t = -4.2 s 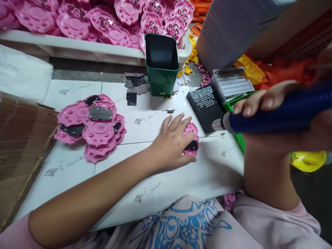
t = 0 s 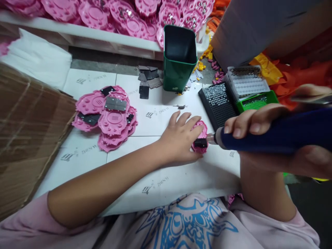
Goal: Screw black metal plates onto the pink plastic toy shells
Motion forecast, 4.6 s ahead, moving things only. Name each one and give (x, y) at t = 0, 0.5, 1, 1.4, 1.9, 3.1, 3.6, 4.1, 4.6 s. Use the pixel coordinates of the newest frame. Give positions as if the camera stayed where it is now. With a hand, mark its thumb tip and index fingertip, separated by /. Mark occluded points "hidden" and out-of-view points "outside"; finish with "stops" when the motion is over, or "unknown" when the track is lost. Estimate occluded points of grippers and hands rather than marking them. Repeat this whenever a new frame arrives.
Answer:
blue electric screwdriver: (278, 135) outside (325, 59) (323, 58) outside hidden (278, 146) (283, 160) outside
pink toy shell with black plate: (200, 137) (199, 138) (199, 138) (200, 137) (199, 137) (200, 137) (200, 138) (200, 137) (187, 138)
left hand: (201, 154)/(202, 128) (201, 154)/(201, 127) (200, 155)/(201, 127) (200, 154)/(201, 127) (201, 155)/(201, 127) (201, 154)/(203, 128) (202, 154)/(203, 127) (202, 154)/(201, 128) (188, 154)/(194, 123)
right hand: (325, 156)/(317, 106) (312, 54)/(306, 63) (298, 56)/(311, 41) (296, 53)/(306, 39) outside unknown

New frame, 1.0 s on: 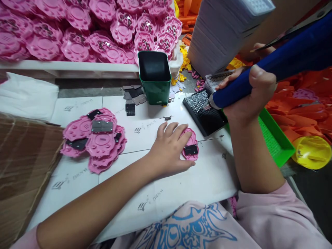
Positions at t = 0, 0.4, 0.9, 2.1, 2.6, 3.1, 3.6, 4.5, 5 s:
blue electric screwdriver: (270, 69) (269, 68) (278, 78) hidden (239, 151) (238, 166) (289, 150) (308, 118) (308, 114)
pink toy shell with black plate: (190, 145) (190, 145) (190, 145) (191, 145) (191, 145) (191, 145) (177, 148) (130, 137) (130, 137)
left hand: (193, 162)/(190, 135) (193, 162)/(190, 134) (194, 162)/(191, 134) (194, 161)/(192, 135) (195, 161)/(192, 134) (195, 161)/(191, 135) (180, 164)/(181, 132) (134, 39)/(121, 54) (145, 45)/(131, 41)
right hand: (248, 69)/(257, 55) (246, 67)/(253, 53) (294, 61)/(291, 46) unknown

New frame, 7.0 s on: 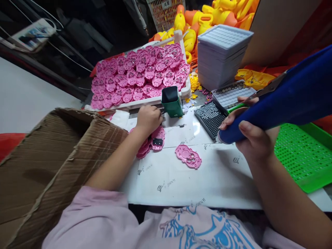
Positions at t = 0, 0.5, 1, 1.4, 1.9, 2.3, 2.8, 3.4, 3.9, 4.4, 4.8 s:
blue electric screwdriver: (280, 102) (272, 111) (255, 118) (246, 119) (247, 118) (246, 119) (243, 120) (269, 109) (285, 42) (257, 62) (249, 66)
pink toy shell: (188, 156) (188, 156) (189, 151) (188, 148) (189, 149) (189, 149) (189, 149) (192, 147) (198, 136) (194, 133) (194, 134)
grey metal plate: hidden (191, 156) (194, 158) (195, 155) (193, 160) (195, 160) (195, 159) (196, 158) (199, 152) (201, 146) (202, 146)
left hand: (161, 117)/(160, 119) (188, 157)/(188, 162) (192, 160)/(195, 164) (192, 159)/(195, 159) (189, 160)/(196, 158) (191, 161)/(196, 162) (191, 161)/(196, 162) (193, 159)/(198, 158) (197, 147)/(203, 149) stops
right hand: (237, 123)/(243, 100) (240, 126)/(245, 101) (238, 122)/(248, 100) (236, 121)/(246, 100) (238, 121)/(248, 101) (236, 120)/(248, 100) (239, 124)/(247, 101) (244, 118)/(251, 98) (238, 74)/(244, 73) (230, 77)/(232, 82) (226, 79)/(233, 77)

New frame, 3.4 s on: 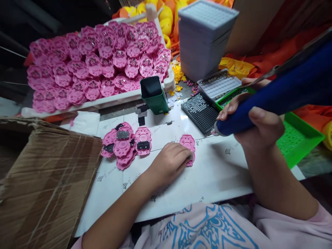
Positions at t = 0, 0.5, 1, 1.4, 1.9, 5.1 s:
blue electric screwdriver: (278, 97) (287, 17) (254, 43) (246, 47) (238, 98) hidden
pink toy shell: (188, 149) (192, 135) (188, 132) (187, 133) (184, 134) (188, 139)
grey metal plate: (190, 157) (192, 149) (194, 142) stops
left hand: (187, 158)/(192, 156) (189, 145)/(195, 146) (191, 144)/(196, 144) (191, 144)/(196, 144) (191, 143)/(195, 143) (191, 149)/(192, 141)
right hand: (248, 110)/(252, 86) (234, 57)/(238, 57) (223, 62)/(223, 69) (220, 64)/(224, 62) (241, 94)/(236, 69) unknown

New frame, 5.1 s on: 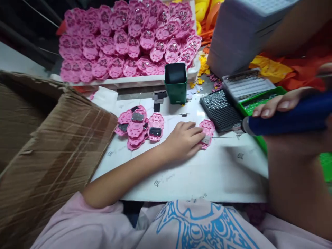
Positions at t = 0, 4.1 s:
pink toy shell: (206, 133) (207, 144)

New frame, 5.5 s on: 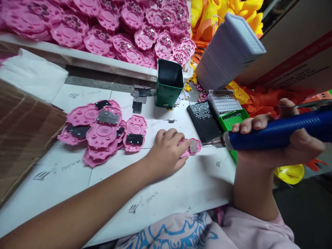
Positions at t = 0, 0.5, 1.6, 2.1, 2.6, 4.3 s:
blue electric screwdriver: (280, 131) (265, 132) (256, 152) (259, 137) (258, 134) (281, 85)
left hand: (187, 154)/(189, 143) (187, 153)/(189, 141) (191, 155)/(187, 156) (188, 155)/(186, 150) (187, 153)/(184, 153) (190, 163)/(193, 147)
right hand: (304, 130)/(287, 103) (272, 137)/(264, 109) (296, 178)/(272, 125) (278, 137)/(275, 109) (267, 138)/(264, 109) (263, 86)/(268, 75)

